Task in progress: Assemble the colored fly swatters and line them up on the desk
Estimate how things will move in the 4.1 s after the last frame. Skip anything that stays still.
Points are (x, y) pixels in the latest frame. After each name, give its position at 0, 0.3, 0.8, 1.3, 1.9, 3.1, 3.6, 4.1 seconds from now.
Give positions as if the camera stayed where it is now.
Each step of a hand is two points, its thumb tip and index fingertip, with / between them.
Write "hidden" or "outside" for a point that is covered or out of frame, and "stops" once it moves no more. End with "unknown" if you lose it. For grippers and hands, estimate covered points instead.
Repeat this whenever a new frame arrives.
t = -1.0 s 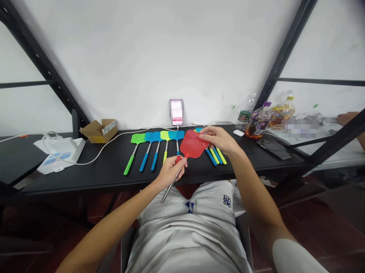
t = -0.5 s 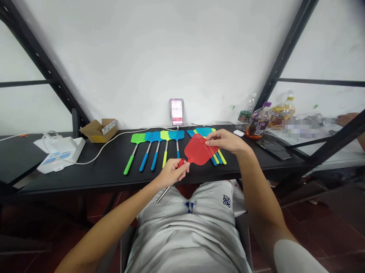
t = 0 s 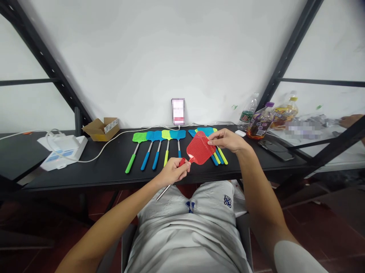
right hand: (208, 144)/(207, 144) (208, 142)/(207, 142) (211, 127)/(206, 143) (211, 144)/(206, 136) (208, 144)/(208, 142) (207, 144)/(207, 141) (209, 132)/(205, 134) (208, 136)/(205, 141)

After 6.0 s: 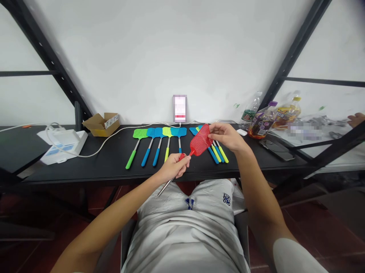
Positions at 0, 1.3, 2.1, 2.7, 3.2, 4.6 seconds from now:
left hand: (191, 156)/(187, 166) (190, 155)/(187, 165) (190, 154)/(192, 160) stops
right hand: (208, 137)/(207, 133) (209, 137)/(208, 133) (209, 138)/(208, 135) (209, 137)/(207, 134) (209, 137)/(207, 134) (202, 138)/(199, 134)

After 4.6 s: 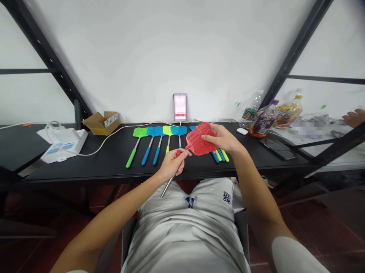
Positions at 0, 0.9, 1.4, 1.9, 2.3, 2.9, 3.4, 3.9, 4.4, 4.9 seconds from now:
left hand: (189, 151)/(191, 156) (191, 153)/(192, 159) (190, 153)/(191, 160) (193, 156)/(192, 164) (193, 156)/(191, 164) (193, 155)/(190, 165) (192, 158)/(190, 165) stops

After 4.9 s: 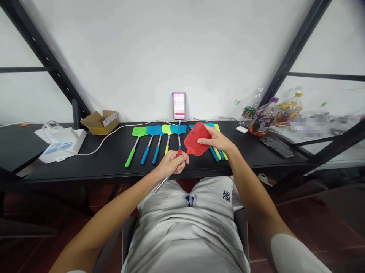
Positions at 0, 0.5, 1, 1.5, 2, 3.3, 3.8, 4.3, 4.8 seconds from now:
red mesh swatter head: (197, 140) (207, 129) (210, 114) (239, 104) (236, 101) (210, 107) (199, 113) (140, 122) (145, 130)
metal rod of red swatter: (168, 177) (185, 158) (189, 146) (204, 134) (200, 138) (190, 144) (187, 148) (133, 137) (139, 140)
red swatter handle grip: (179, 154) (180, 155) (178, 153) (181, 156) (182, 157) (182, 159) (179, 175) (125, 158) (133, 158)
left hand: (189, 156)/(187, 163) (191, 155)/(193, 161) (188, 151)/(192, 155) (192, 155)/(191, 162) (193, 157)/(193, 165) (194, 157)/(193, 165) (188, 158)/(182, 163) (134, 143)/(130, 149) (141, 147)/(136, 149)
right hand: (198, 142)/(193, 131) (207, 126)/(210, 123) (195, 128)/(194, 135) (218, 113)/(216, 122) (215, 115)/(212, 123) (191, 133)/(190, 139) (186, 134)/(186, 143) (215, 138)/(220, 142) (210, 141)/(216, 141)

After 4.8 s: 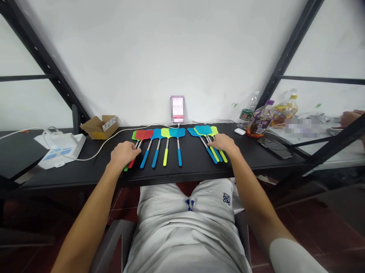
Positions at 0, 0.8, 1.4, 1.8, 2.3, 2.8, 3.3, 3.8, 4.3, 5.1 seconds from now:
blue mesh swatter head: (204, 130) (207, 102) (236, 91) (199, 107) (169, 153) (161, 147) (165, 151) (165, 151) (166, 155) (166, 158)
metal rod of blue swatter: (209, 140) (200, 130) (204, 136) (219, 150) (197, 152) (194, 148) (195, 149) (195, 149) (196, 152) (195, 157)
blue swatter handle grip: (218, 155) (192, 160) (184, 164) (165, 152) (150, 146) (138, 144) (144, 147) (143, 147) (144, 149) (145, 152)
left hand: (140, 151)/(136, 154) (173, 158)/(170, 153) (188, 172)/(187, 177) (172, 162)/(170, 161) (163, 148)/(159, 156) (158, 146)/(157, 145) (162, 148)/(162, 146) (162, 148)/(163, 145) (164, 152)/(166, 145) (166, 156)/(167, 148)
right hand: (208, 144)/(215, 144) (195, 141)/(197, 143) (207, 121)/(205, 131) (204, 140)/(206, 147) (193, 153)/(193, 158) (191, 149)/(198, 155) (193, 151)/(189, 155) (193, 152)/(189, 157) (192, 155)/(191, 161) (190, 161)/(195, 167)

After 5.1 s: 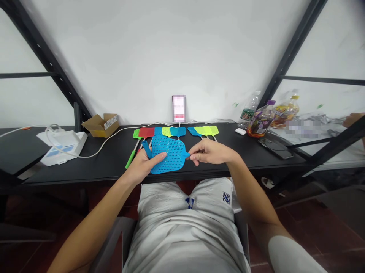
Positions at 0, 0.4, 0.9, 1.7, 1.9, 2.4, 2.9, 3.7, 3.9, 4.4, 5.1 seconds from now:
blue mesh swatter head: (168, 155) (166, 152) (174, 135) (244, 90) (237, 91) (235, 93) (214, 104) (151, 116) (154, 128) (160, 131) (160, 131)
metal rod of blue swatter: (197, 155) (195, 151) (203, 142) (202, 140) (202, 142) (196, 143) (186, 145) (148, 137) (151, 139) (156, 141) (156, 141)
blue swatter handle grip: (147, 149) (144, 147) (148, 146) (178, 163) (180, 168) (179, 162) (176, 161) (144, 160) (145, 158) (149, 159) (154, 148)
left hand: (167, 154)/(168, 146) (164, 150)/(166, 143) (162, 146)/(164, 154) (183, 168)/(184, 172) (185, 172)/(187, 175) (183, 169)/(187, 172) (180, 164)/(182, 166) (149, 147)/(145, 151) (151, 146)/(148, 149) (155, 147)/(151, 149) (162, 144)/(156, 148)
right hand: (191, 160)/(196, 165) (192, 155)/(193, 160) (196, 147)/(196, 149) (221, 115)/(214, 123) (218, 116)/(212, 123) (207, 127)/(201, 131) (191, 135)/(188, 140) (204, 139)/(207, 142) (209, 146)/(217, 147) (210, 146)/(214, 144) (204, 133)/(207, 138)

